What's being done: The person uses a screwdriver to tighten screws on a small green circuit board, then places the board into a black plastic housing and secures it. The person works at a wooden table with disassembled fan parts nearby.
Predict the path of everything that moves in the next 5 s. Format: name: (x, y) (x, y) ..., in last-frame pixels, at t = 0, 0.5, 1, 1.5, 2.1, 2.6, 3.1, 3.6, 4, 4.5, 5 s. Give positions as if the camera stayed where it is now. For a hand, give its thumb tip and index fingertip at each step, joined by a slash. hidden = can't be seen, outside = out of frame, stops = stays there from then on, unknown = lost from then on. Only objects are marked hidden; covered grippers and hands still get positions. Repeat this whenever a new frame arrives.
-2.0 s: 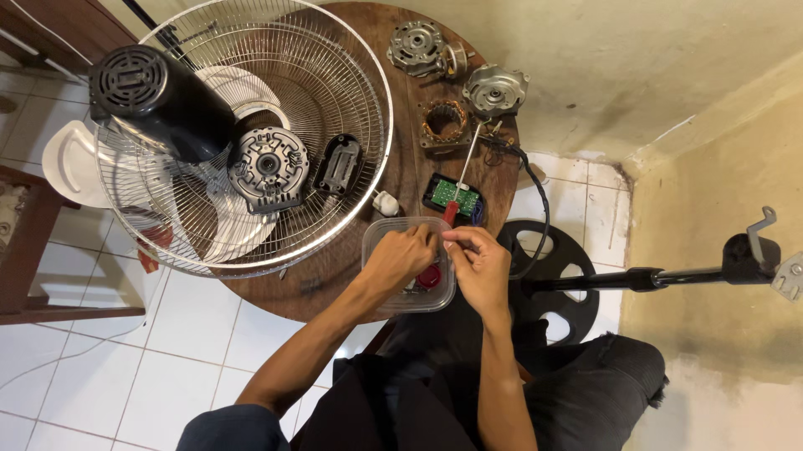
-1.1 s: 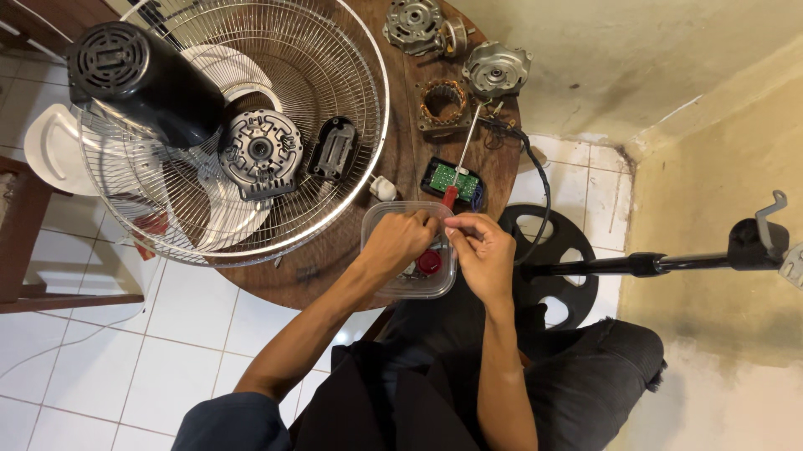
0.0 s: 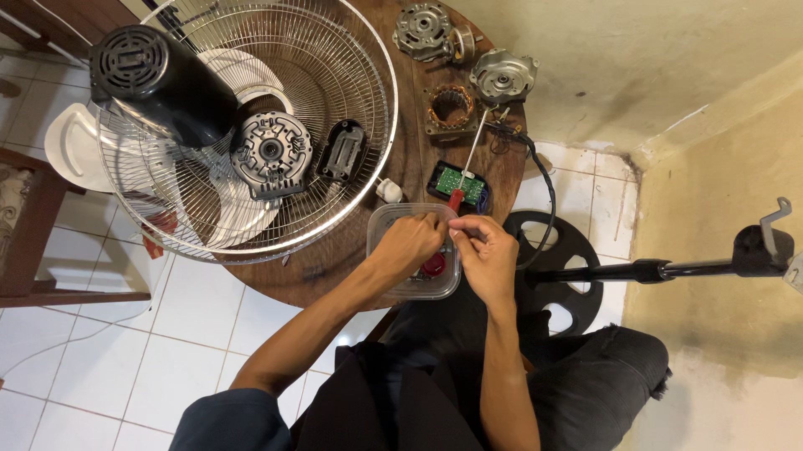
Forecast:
clear plastic parts container: (414, 251) (417, 251) (391, 198) (281, 182) (275, 192) stops
left hand: (426, 238)/(433, 226) (426, 241)/(430, 231) (334, 216)/(325, 203) (225, 190)/(216, 182) (272, 204)/(260, 193) (460, 189)/(460, 176) (476, 185)/(478, 175) (463, 177)/(464, 169) (462, 178)/(463, 170) (446, 153)/(451, 157) (451, 159)/(458, 156)
right hand: (454, 230)/(451, 223) (458, 231)/(456, 223) (430, 177)/(429, 166) (307, 160)/(303, 150) (292, 169)/(293, 159) (474, 184)/(476, 175) (486, 189)/(485, 180) (475, 183)/(473, 176) (472, 181)/(471, 173) (486, 187)/(481, 179) (475, 201)/(469, 193)

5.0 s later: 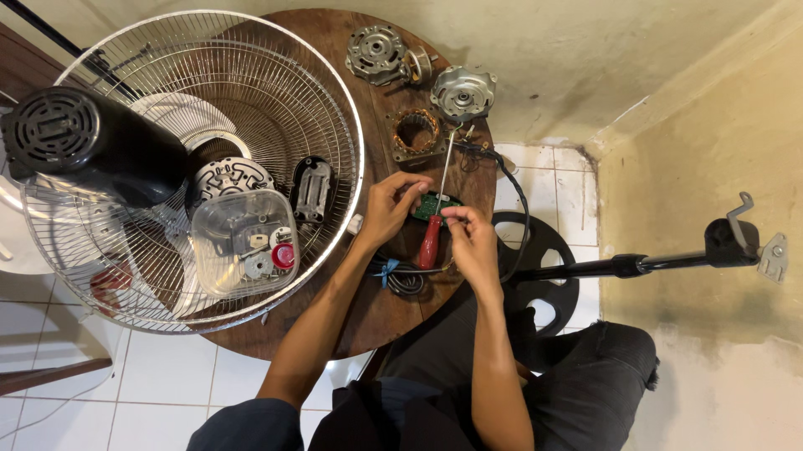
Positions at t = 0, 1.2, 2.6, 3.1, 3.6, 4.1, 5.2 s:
red-handled screwdriver: (438, 209) (440, 210) (499, 212) stops
left hand: (423, 185)/(429, 181) (425, 186)/(427, 177) (428, 204)/(429, 195) (428, 203)/(429, 195) (426, 203)/(432, 196) (429, 202)/(429, 196) (422, 199)/(434, 195)
right hand: (452, 222)/(445, 215) (442, 264)/(423, 235) (490, 215)/(502, 208) (486, 214)/(499, 201) stops

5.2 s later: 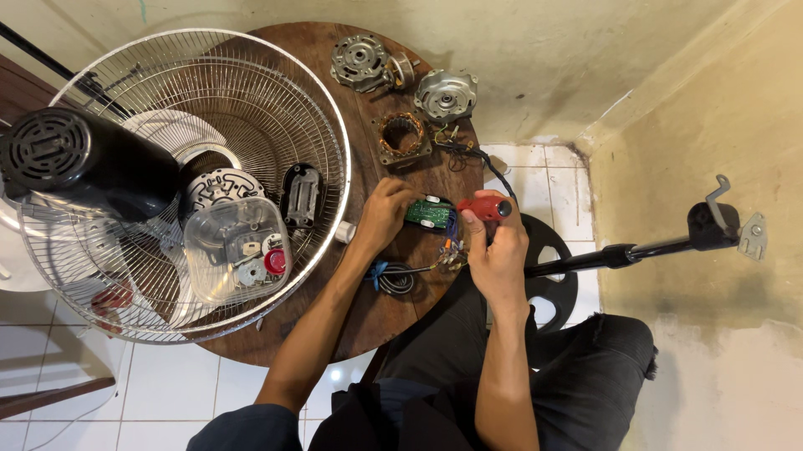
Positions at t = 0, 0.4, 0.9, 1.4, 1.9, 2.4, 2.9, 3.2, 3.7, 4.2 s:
left hand: (410, 200)/(421, 195) (423, 212)/(421, 202) (412, 200)/(418, 190) stops

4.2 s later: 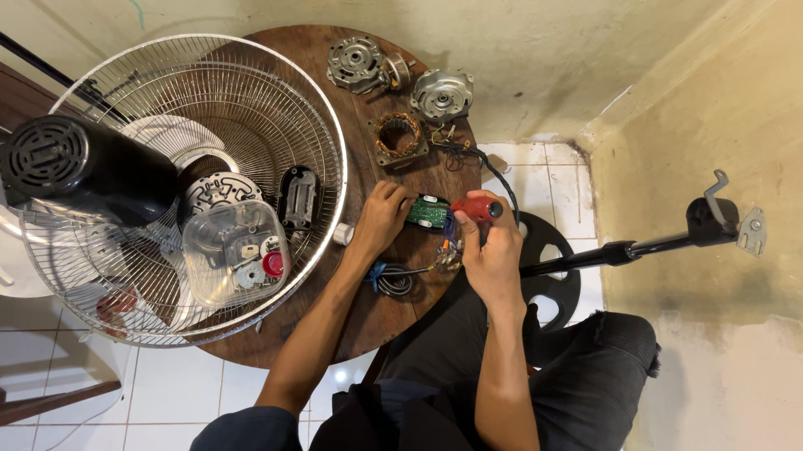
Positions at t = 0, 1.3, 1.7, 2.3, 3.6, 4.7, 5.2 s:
red-handled screwdriver: (470, 209) (466, 208) (467, 209) (466, 204) (447, 187) (437, 179) (445, 178)
right hand: (460, 212)/(471, 197) (457, 211)/(469, 199) (456, 212)/(466, 203) (457, 208)/(468, 197) (433, 192)/(455, 180) (414, 185)/(443, 178) (422, 183)/(450, 176)

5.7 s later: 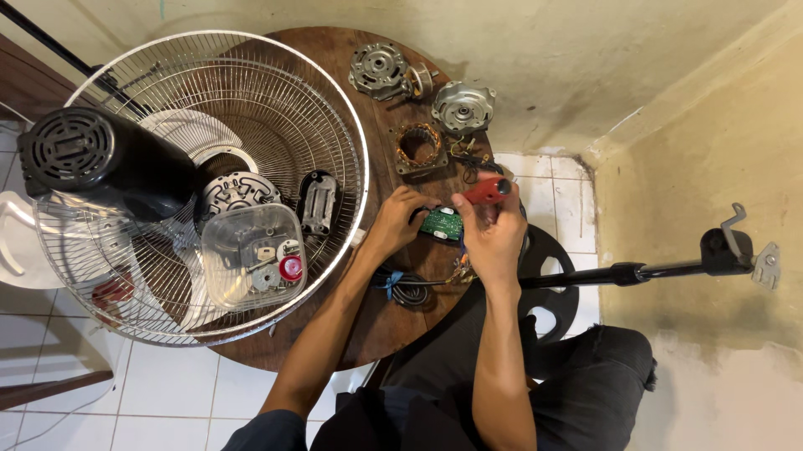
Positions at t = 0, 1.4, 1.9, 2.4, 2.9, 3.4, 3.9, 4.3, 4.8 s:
red-handled screwdriver: (477, 195) (474, 185) (468, 185) (465, 181) (464, 185) (465, 179) (481, 193) (490, 203) (446, 156)
left hand: (426, 215)/(437, 201) (427, 216)/(432, 201) (424, 217)/(430, 207) (425, 218)/(431, 207) (425, 218)/(432, 208) (426, 219)/(433, 209) (426, 218)/(431, 210) (439, 213)/(444, 203) (430, 198)/(442, 202)
right hand: (459, 198)/(481, 183) (453, 194)/(467, 170) (448, 192)/(458, 176) (446, 188)/(467, 191) (442, 192)/(456, 184) (451, 189)/(461, 193) (466, 201)/(477, 203) (471, 211)/(480, 210) (465, 215)/(459, 189)

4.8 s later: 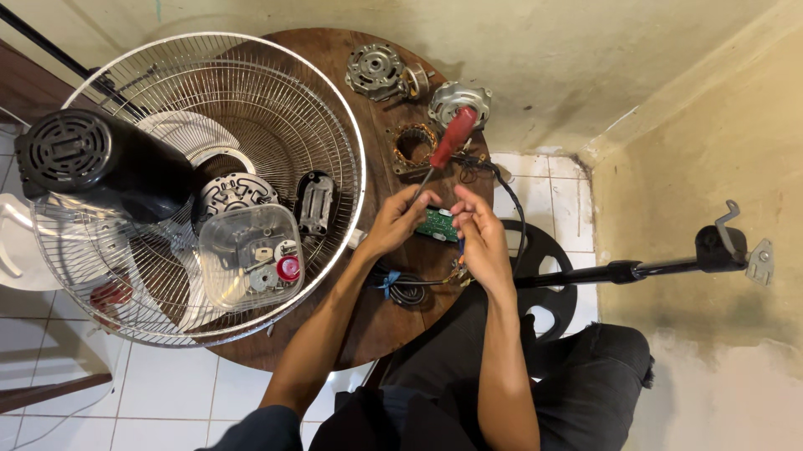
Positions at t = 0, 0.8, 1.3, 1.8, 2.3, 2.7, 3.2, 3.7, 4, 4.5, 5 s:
red-handled screwdriver: (442, 155) (432, 150) (429, 149) (430, 150) (431, 151) (432, 151) (434, 150) (440, 156) (442, 157) (454, 193) (515, 213)
left hand: (426, 198)/(438, 202) (422, 191)/(428, 195) (421, 190)/(427, 194) (421, 190)/(427, 194) (422, 190)/(428, 194) (422, 189)/(428, 193) (422, 190)/(429, 193) (414, 195)/(433, 193) (417, 195)/(434, 192) (428, 216)/(436, 211) (419, 200)/(426, 194)
right hand: (460, 214)/(455, 189) (444, 225)/(437, 212) (433, 227)/(430, 223) (430, 233)/(429, 226) (433, 230)/(435, 226) (432, 228)/(436, 224) (432, 231)/(436, 223) (430, 232)/(435, 225) (431, 231)/(435, 225) (432, 216)/(444, 189) (494, 206)/(492, 203)

